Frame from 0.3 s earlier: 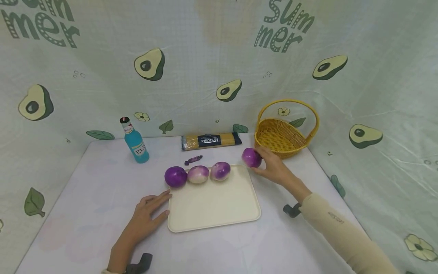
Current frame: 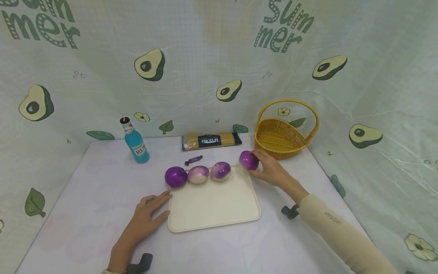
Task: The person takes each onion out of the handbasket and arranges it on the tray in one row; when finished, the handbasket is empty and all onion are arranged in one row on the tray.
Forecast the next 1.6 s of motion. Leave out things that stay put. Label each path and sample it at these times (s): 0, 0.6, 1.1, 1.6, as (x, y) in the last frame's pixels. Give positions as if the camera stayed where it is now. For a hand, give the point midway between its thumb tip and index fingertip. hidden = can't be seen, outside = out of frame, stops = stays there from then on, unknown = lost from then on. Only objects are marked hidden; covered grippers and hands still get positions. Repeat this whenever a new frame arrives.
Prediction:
purple onion: (248, 161) (244, 164) (242, 166) (240, 168)
right hand: (252, 163) (247, 167) (246, 169) (243, 170)

